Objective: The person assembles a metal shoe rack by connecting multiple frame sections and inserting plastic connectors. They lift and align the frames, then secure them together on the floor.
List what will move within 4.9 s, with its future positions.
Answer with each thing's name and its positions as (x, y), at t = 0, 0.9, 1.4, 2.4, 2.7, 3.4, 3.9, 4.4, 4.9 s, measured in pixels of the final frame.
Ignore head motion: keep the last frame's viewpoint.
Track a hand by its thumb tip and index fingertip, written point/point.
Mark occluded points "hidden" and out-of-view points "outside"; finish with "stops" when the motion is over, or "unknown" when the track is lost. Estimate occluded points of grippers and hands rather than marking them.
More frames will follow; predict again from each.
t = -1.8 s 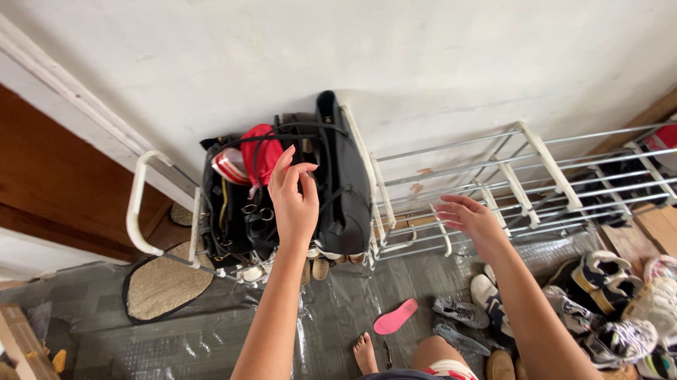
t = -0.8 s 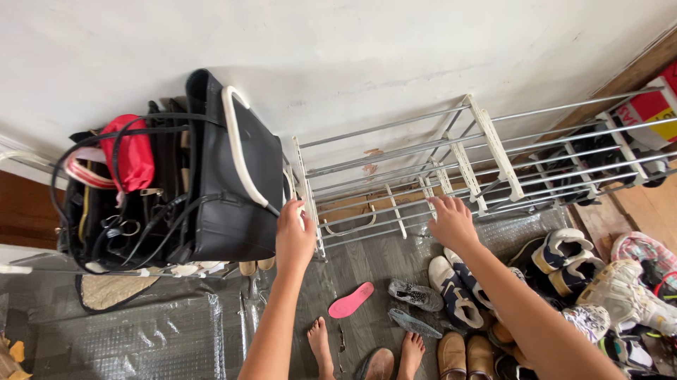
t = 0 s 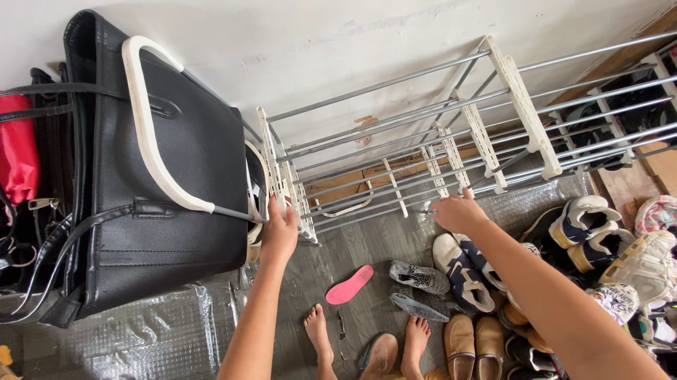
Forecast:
empty metal shoe rack with white side brackets: (386, 153) (377, 153) (380, 167) (394, 186) (398, 198) (416, 246) (427, 302) (437, 315) (442, 334)
shoe rack loaded with black bags and shoes: (116, 190) (116, 190) (116, 190) (116, 190) (116, 190) (116, 190) (116, 190) (116, 190) (120, 164)
white U-shaped plastic handle: (395, 188) (392, 191) (396, 207) (403, 220) (405, 228) (414, 266) (418, 325) (423, 338) (414, 350)
left hand: (291, 209)/(273, 195) (284, 215)/(273, 203) (275, 215)/(268, 204) (281, 214)/(271, 216) (283, 207)/(261, 201) (278, 229)/(280, 231) (276, 233)/(280, 232) (277, 234)/(276, 223) (270, 238)/(262, 227)
right hand: (437, 218)/(435, 209) (525, 142)/(531, 121) (539, 168)/(548, 149) (543, 197)/(550, 199) (547, 205)/(557, 205) (593, 298)/(600, 309) outside outside outside

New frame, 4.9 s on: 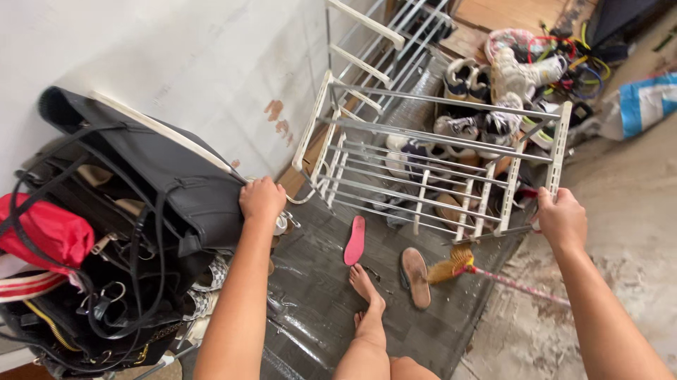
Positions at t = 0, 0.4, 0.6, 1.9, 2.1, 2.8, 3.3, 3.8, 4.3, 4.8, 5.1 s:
empty metal shoe rack with white side brackets: (423, 164) (452, 174) (461, 185) (489, 207) (490, 208) (310, 217) stops
shoe rack loaded with black bags and shoes: (122, 237) (132, 228) (134, 223) (145, 224) (147, 227) (144, 237) (168, 221) (178, 224) (154, 238) (152, 238) (146, 247)
white U-shaped plastic handle: (421, 202) (438, 205) (440, 215) (456, 233) (455, 232) hidden hidden hidden hidden hidden hidden
left hand: (279, 186)/(268, 186) (279, 186)/(270, 185) (280, 187)/(271, 186) (279, 185)/(271, 186) (279, 187)/(271, 188) (274, 196)/(269, 196) (218, 246)/(221, 229) (50, 359)/(40, 367) outside outside outside
right hand: (542, 190)/(545, 200) (575, 211)/(574, 222) (581, 235)/(581, 239) (599, 267)/(627, 266) (602, 259)/(621, 264) (410, 212)/(405, 200) (222, 140)/(240, 118) (227, 144)/(243, 129) (223, 160)/(229, 147) (218, 154)/(226, 146) (213, 160)/(221, 153)

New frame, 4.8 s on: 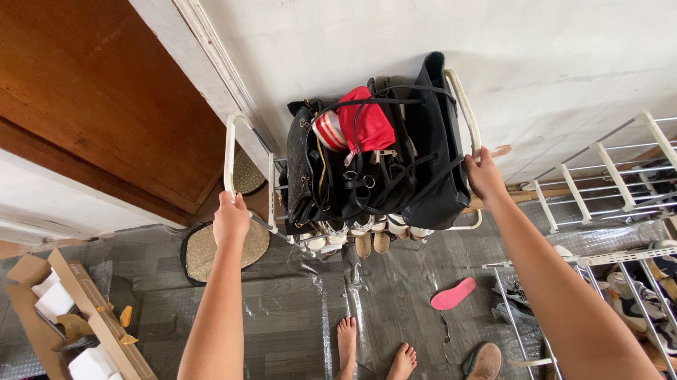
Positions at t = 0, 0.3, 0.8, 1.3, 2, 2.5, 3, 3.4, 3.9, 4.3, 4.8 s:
shoe rack loaded with black bags and shoes: (360, 169) (352, 172) (345, 171) (346, 159) (326, 154) (330, 155) (322, 164) (331, 169) (302, 153) stops
left hand: (239, 196)/(233, 200) (230, 193)/(224, 197) (223, 188)/(214, 189) (224, 185)/(216, 188) (206, 189)/(199, 194) (210, 184)/(205, 189) (204, 198)/(199, 203) (215, 200)/(191, 197) (347, 198)/(339, 182) (517, 240)/(528, 235) (543, 249)/(537, 235)
right hand: (469, 158)/(474, 155) (465, 159)/(469, 158) (455, 167)/(454, 161) (457, 165)/(459, 157) (440, 151)/(446, 150) (445, 146)/(446, 143) (439, 159)/(443, 153) (444, 168)/(456, 153) (541, 215)/(536, 209) (650, 282)/(638, 270) (672, 318)/(660, 303)

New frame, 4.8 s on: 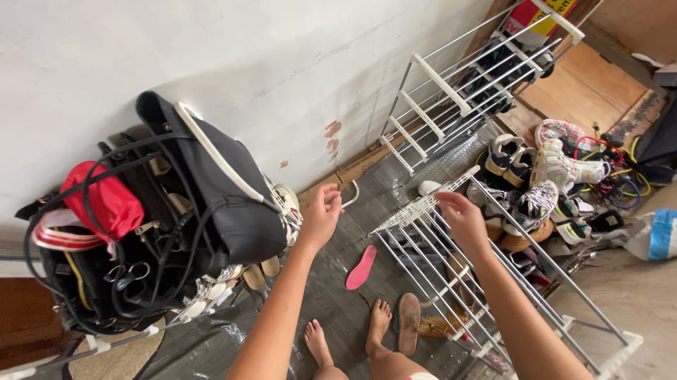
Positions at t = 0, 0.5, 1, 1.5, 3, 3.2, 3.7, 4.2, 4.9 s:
white U-shaped plastic handle: (348, 203) (348, 203) (348, 203) (344, 152) (507, 192) (542, 231) (543, 214) (560, 151) (533, 202)
left hand: (339, 198)/(336, 187) (340, 200)/(344, 197) (319, 162)/(322, 160) (320, 151)/(323, 151) (428, 199)/(429, 194) (464, 223)/(464, 230) (434, 199)/(441, 214) (421, 167)/(431, 178) (423, 162)/(431, 177)
right hand: (443, 205)/(436, 197) (397, 187)/(390, 188) (333, 173)/(337, 172) (336, 161)/(336, 157) (563, 247)/(599, 219) (558, 275)/(581, 242) (574, 288)/(590, 276) (583, 218)/(616, 198) (581, 262)/(561, 256)

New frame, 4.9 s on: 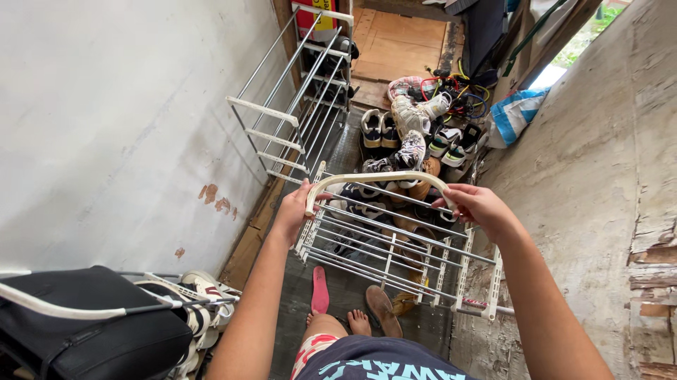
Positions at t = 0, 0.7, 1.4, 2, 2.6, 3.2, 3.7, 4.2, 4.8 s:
empty metal shoe rack with white side brackets: (394, 237) (394, 237) (394, 237) (388, 236) (375, 230) (371, 200) (376, 185) (389, 172) (372, 178)
white U-shaped plastic handle: (379, 176) (318, 72) (267, 62) stops
white U-shaped plastic handle: (388, 261) (388, 261) (378, 235) (370, 217) (382, 229) (387, 224) (387, 239) (397, 235) (383, 238)
left hand: (305, 181)/(322, 186) (221, 183)/(234, 182) (221, 169)/(231, 170) (294, 209)/(284, 202) (285, 220)/(279, 217) (277, 172)/(273, 185) (259, 157)/(266, 157) (263, 162)/(271, 145) (252, 178)/(256, 167)
right hand: (448, 188)/(438, 189) (370, 126)/(370, 124) (326, 98)/(329, 95) (483, 231)/(503, 222) (461, 267)/(464, 259) (488, 201)/(486, 198) (512, 173)/(507, 165) (550, 160)/(543, 145) (509, 163)/(507, 148)

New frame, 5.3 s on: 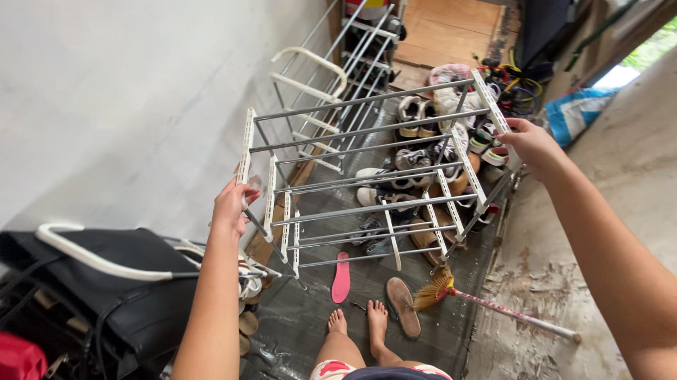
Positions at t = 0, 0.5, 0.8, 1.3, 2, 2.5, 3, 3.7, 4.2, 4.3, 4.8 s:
empty metal shoe rack with white side brackets: (370, 174) (315, 155) (332, 153) (399, 131) (386, 115) (381, 93) (376, 66) (358, 103) (385, 134) (391, 136) (392, 148)
white U-shaped plastic handle: (392, 236) (350, 209) (366, 222) (416, 212) (396, 198) (414, 172) (418, 146) (530, 167) (651, 78) (622, 82) (594, 91)
left hand: (245, 187)/(245, 174) (189, 187)/(190, 180) (199, 163)/(209, 160) (272, 130)/(273, 121) (262, 82)/(272, 87) (228, 65)/(242, 81) (208, 53)/(223, 71) (234, 70)/(246, 85) (277, 98)/(279, 89) (284, 107)/(287, 99) (288, 144)/(285, 132)
right hand: (499, 138)/(498, 123) (436, 90)/(436, 73) (461, 84)/(463, 72) (571, 62)/(563, 63) (566, 54)/(573, 51) (423, 196)/(430, 191) (430, 163)/(432, 158) (557, 182)/(559, 172) (650, 142)/(651, 141) (620, 139)/(616, 140) (549, 146)/(549, 148)

